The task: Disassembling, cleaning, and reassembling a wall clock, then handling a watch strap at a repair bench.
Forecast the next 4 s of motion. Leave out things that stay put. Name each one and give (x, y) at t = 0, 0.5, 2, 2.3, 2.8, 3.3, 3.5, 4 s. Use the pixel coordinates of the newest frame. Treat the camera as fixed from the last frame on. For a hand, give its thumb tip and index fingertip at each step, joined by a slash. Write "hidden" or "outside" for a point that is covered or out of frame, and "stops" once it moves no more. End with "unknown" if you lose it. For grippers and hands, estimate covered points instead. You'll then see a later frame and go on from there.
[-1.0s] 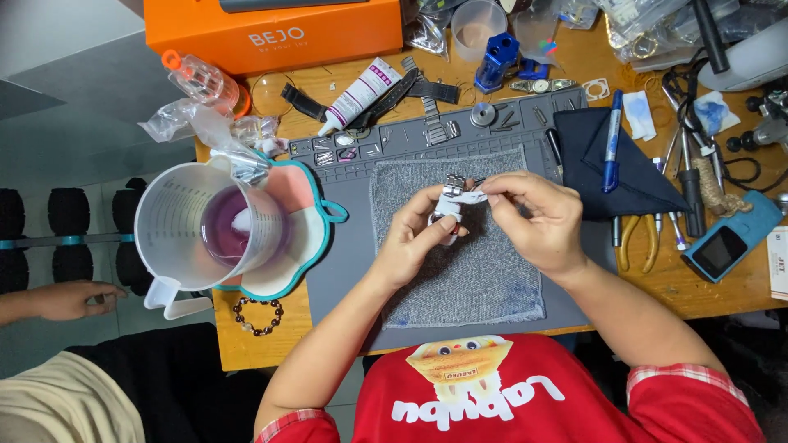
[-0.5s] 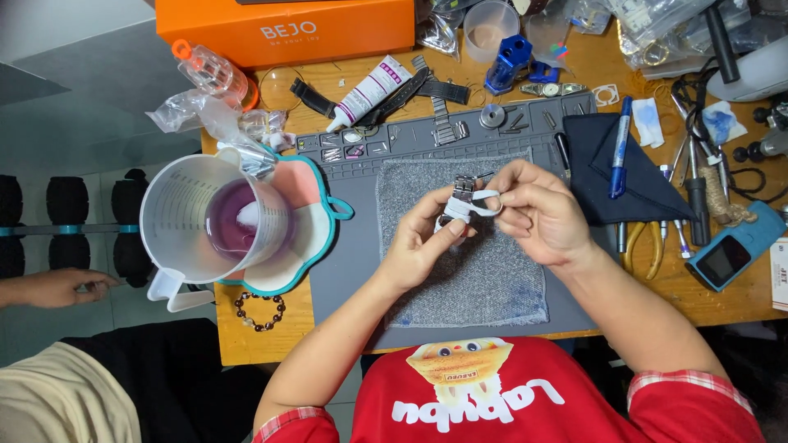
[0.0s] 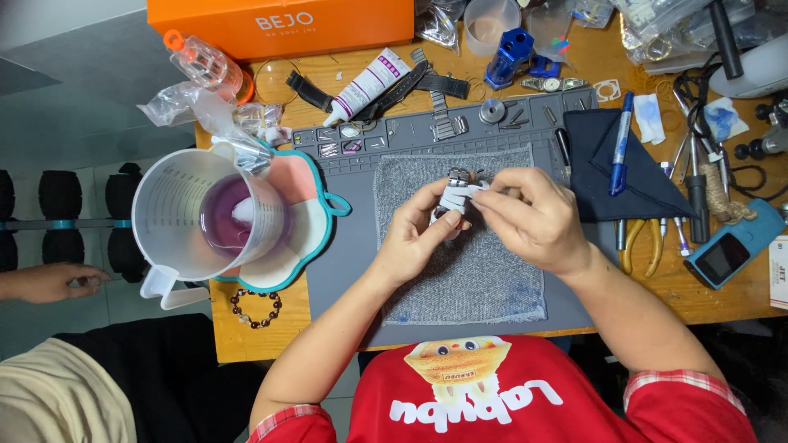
metal wristwatch wrapped in white strip: (456, 197) (454, 199) (452, 224) (465, 220) (445, 188) (444, 196) (442, 201) (445, 195)
left hand: (455, 214)/(460, 180) (455, 215)/(460, 181) (462, 239)/(452, 188) (440, 234)/(462, 193) (430, 200)/(428, 164) (446, 207)/(446, 190) (440, 199)/(445, 192) (425, 198)/(440, 176)
right hand: (484, 196)/(475, 197) (479, 197)/(475, 200) (472, 224)/(458, 191) (488, 201)/(483, 199) (460, 216)/(461, 208) (468, 214)/(463, 213) (470, 214)/(462, 204) (490, 202)/(488, 189)

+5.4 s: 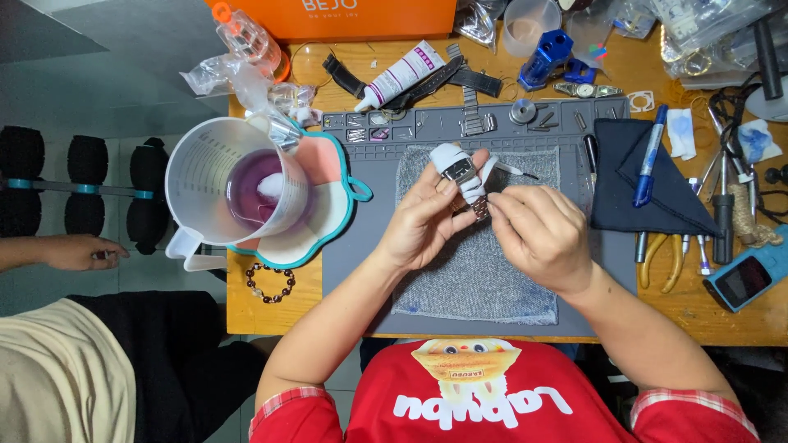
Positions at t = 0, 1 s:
left hand: (455, 185)/(463, 149) (448, 192)/(431, 140)
right hand: (492, 203)/(490, 196) (474, 207)/(488, 201)

